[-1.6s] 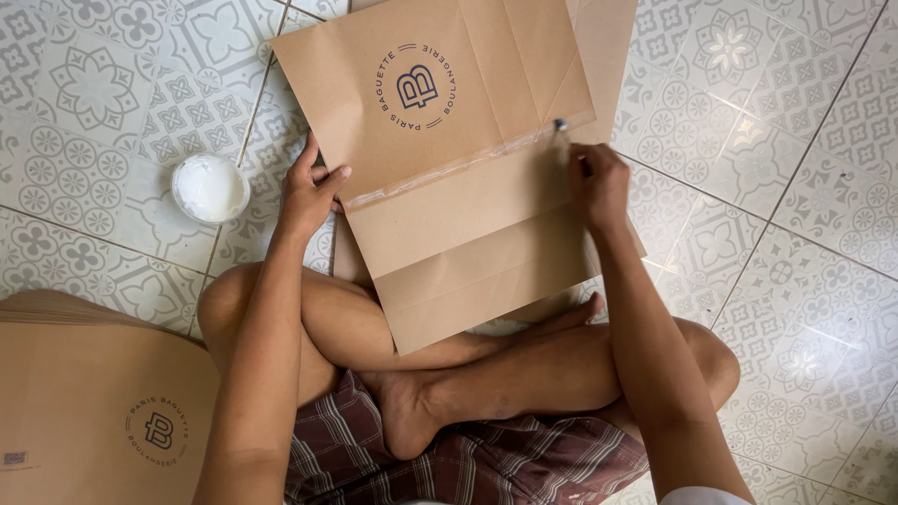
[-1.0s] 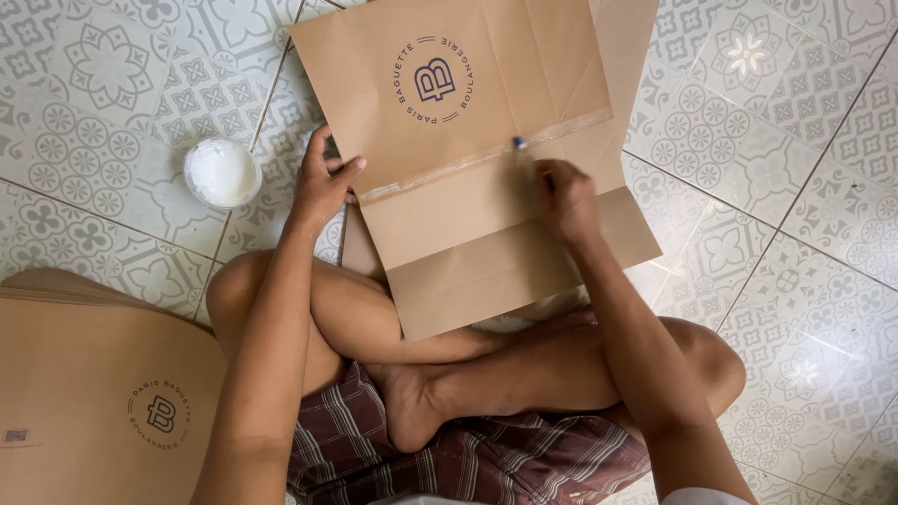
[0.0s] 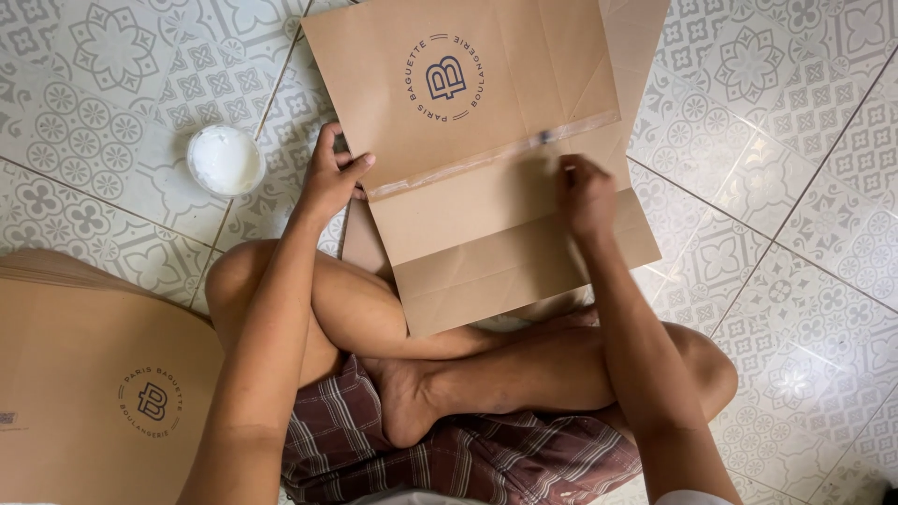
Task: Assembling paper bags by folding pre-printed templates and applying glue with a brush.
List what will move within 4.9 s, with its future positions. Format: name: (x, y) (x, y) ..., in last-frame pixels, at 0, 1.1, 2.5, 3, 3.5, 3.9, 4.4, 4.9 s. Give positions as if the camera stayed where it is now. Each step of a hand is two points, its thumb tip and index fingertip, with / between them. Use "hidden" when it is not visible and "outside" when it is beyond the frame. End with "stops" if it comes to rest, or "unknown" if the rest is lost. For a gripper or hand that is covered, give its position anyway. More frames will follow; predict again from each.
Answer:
brown printed paper bag template: (481, 154) (479, 171) (499, 173) (507, 167) (506, 163) (511, 166) (509, 162) (497, 158)
small blue-tipped glue brush: (553, 147) (530, 190) (453, 245) (470, 223) (440, 240) (454, 227) (467, 216) (524, 184)
left hand: (367, 157)/(348, 131) (377, 181)/(353, 157) (407, 214)/(390, 190) (410, 212)/(396, 188) (410, 211)/(395, 185) (410, 211)/(392, 183) (408, 212)/(392, 182) (394, 190)/(381, 173)
right hand: (564, 169)/(560, 167) (543, 209)/(542, 207) (468, 254)/(467, 253) (484, 239)/(481, 235) (459, 255)/(453, 250) (471, 243)/(467, 238) (484, 233)/(482, 229) (533, 200)/(532, 196)

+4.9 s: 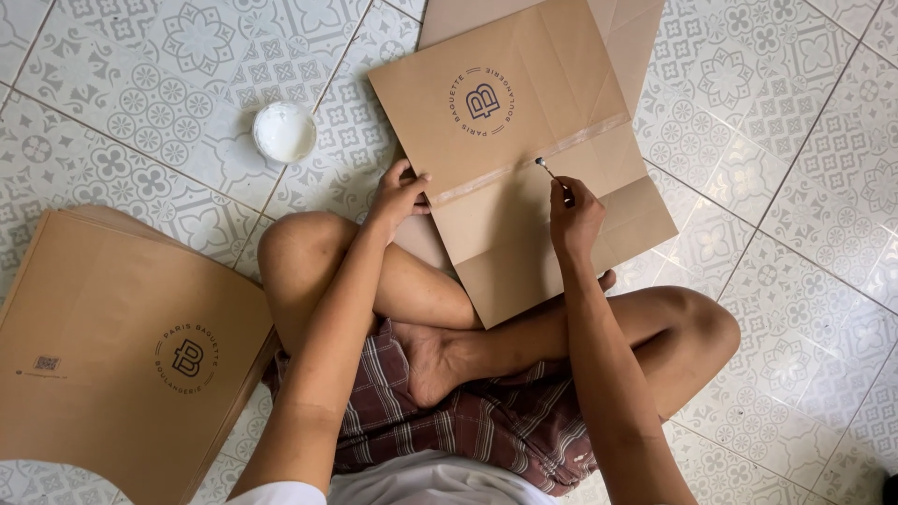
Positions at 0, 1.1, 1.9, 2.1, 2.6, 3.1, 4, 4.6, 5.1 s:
small blue-tipped glue brush: (550, 171) (539, 180) (472, 211) (460, 214) (442, 222) (452, 213) (451, 212) (496, 193) (554, 169)
left hand: (428, 175)/(414, 162) (427, 187)/(415, 165) (428, 187)/(414, 165) (428, 188)/(416, 165) (427, 189)/(415, 164) (426, 189)/(413, 164) (428, 187)/(417, 162) (428, 187)/(414, 162) (417, 176)/(392, 149)
right hand: (557, 186)/(556, 182) (545, 191)/(542, 194) (481, 223)/(480, 225) (471, 225)/(469, 227) (459, 233)/(456, 232) (470, 225)/(468, 225) (467, 223)/(465, 223) (509, 205)/(507, 207) (564, 182)/(563, 184)

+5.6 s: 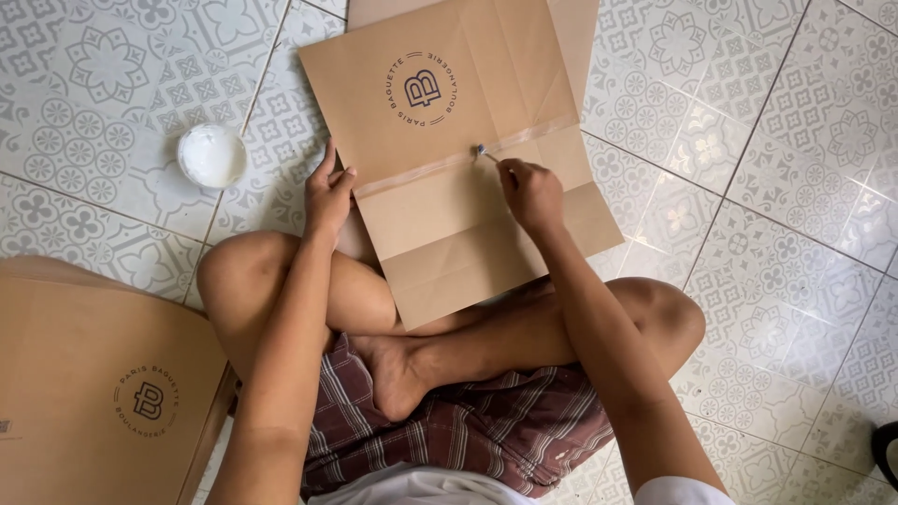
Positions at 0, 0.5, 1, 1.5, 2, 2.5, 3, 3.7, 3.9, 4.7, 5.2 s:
brown printed paper bag template: (459, 151) (462, 149) (456, 150) (456, 151) (455, 151) (455, 149) (458, 149) (459, 147) (460, 147) (460, 130) (437, 130)
small blue-tipped glue brush: (490, 156) (534, 147) (569, 134) (577, 131) (570, 130) (573, 128) (575, 123) (587, 127) (579, 133) (298, 139) (246, 166)
left hand: (350, 171)/(330, 143) (350, 172)/(330, 144) (349, 173)/(330, 145) (347, 174)/(328, 145) (349, 172)/(328, 142) (349, 171)/(329, 142) (352, 173)/(332, 144) (353, 172)/(333, 142) (353, 172)/(332, 141) (370, 165)/(361, 135) (360, 164)/(341, 131)
right hand: (506, 170)/(503, 169) (546, 156)/(546, 161) (578, 146)/(577, 146) (584, 141)/(577, 149) (577, 142)/(579, 145) (579, 140)/(576, 148) (583, 135)/(579, 142) (594, 136)/(596, 143) (591, 140)/(593, 145) (286, 144)/(290, 140) (335, 147)/(328, 126)

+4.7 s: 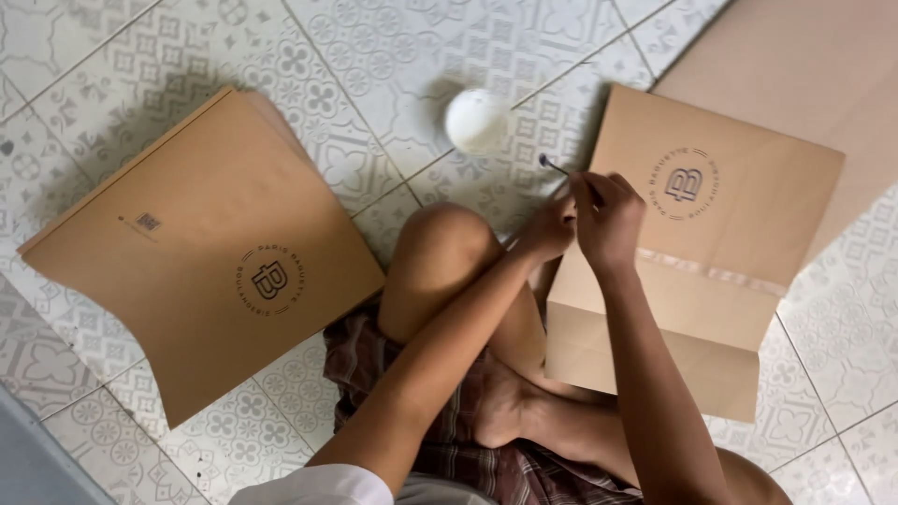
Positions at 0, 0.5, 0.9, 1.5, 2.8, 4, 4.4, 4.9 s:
brown printed paper bag template: (688, 252) (676, 243) (666, 258) (679, 264) (693, 250) (692, 241) (697, 240) (712, 238)
small blue-tipped glue brush: (557, 167) (493, 155) stops
left hand: (579, 220)/(590, 191) (576, 215)/(584, 180) (555, 220)/(560, 193) (542, 232)/(586, 190) (567, 242)/(538, 230) (584, 201)/(582, 182) (585, 195)/(582, 180) (582, 194)/(583, 179)
right hand: (575, 180)/(579, 178) (602, 206)/(613, 187) (740, 390)/(759, 389) (741, 410)/(723, 382) (708, 364)/(707, 368) (724, 346)/(744, 343) (727, 330)/(788, 324) (597, 263)/(634, 234)

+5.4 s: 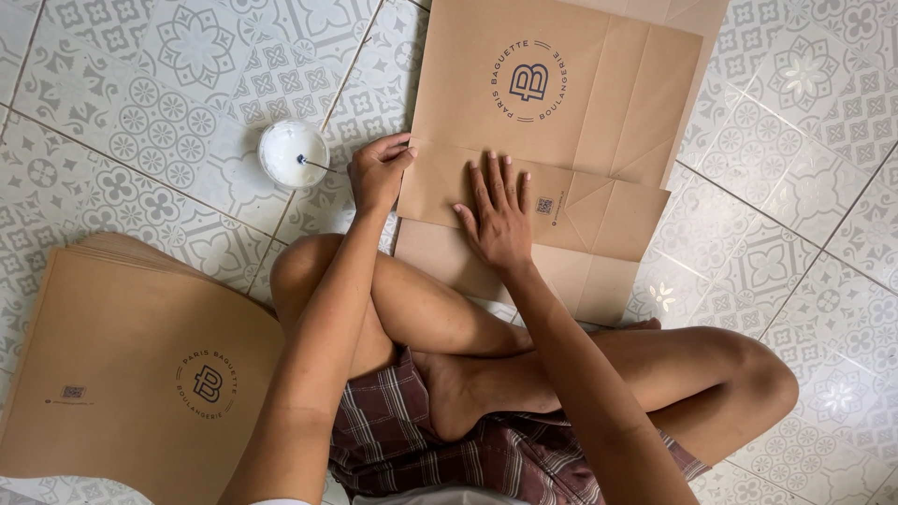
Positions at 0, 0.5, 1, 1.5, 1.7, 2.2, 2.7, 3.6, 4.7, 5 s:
left hand: (416, 152)/(410, 138) (415, 154)/(409, 138) (414, 151)/(408, 141) (415, 150)/(409, 143) (416, 149)/(411, 141) (415, 150)/(411, 141) (413, 150)/(410, 141) (414, 154)/(410, 144) (492, 212)/(493, 166) (484, 202)/(486, 159)
right hand: (453, 206)/(471, 161) (436, 200)/(455, 156) (437, 199)/(456, 156) (411, 184)/(428, 142) (444, 184)/(459, 144) (573, 191)/(601, 160) (646, 200)/(659, 200) (654, 188)/(655, 194) (661, 188)/(665, 193) (660, 186)/(666, 196)

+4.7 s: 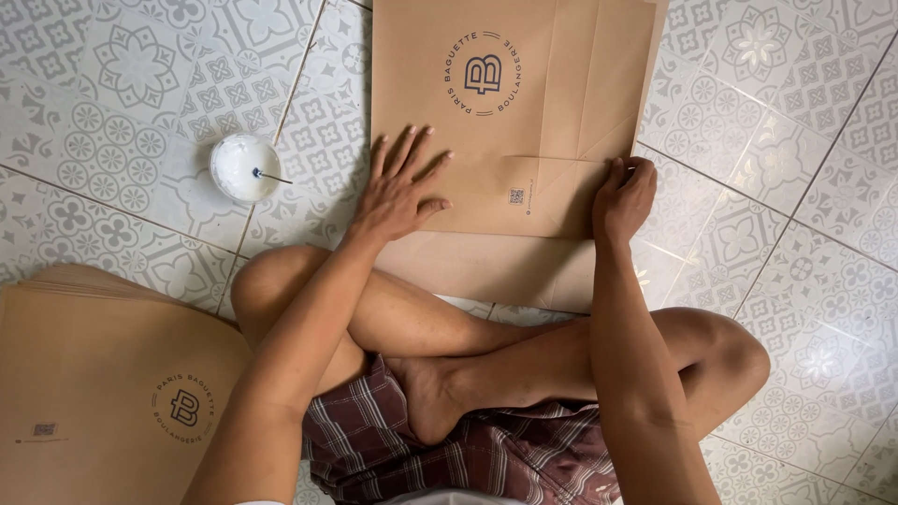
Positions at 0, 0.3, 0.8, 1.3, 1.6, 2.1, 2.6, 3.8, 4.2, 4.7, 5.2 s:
brown printed paper bag template: (505, 112) (504, 114) (506, 114) (504, 116) (505, 116) (499, 118) (490, 110) (491, 115) (492, 111) (487, 111) (484, 108)
left hand: (453, 201)/(450, 154) (444, 191)/(443, 148) (441, 192)/(444, 150) (437, 195)/(441, 153) (439, 195)/(441, 152) (399, 167)/(379, 127) (366, 158)/(362, 152) (364, 153)/(361, 154) (365, 152)/(360, 153) (346, 154)/(346, 139) (407, 180)/(403, 177)
right hand: (620, 162)/(624, 167) (619, 160)/(626, 170) (446, 227)/(443, 179) (486, 215)/(481, 168) (525, 202)/(527, 151) (605, 175)/(632, 139) (476, 176)/(498, 128) (509, 190)/(518, 150) (586, 190)/(603, 153) (531, 219)/(560, 152) (468, 219)/(506, 177)

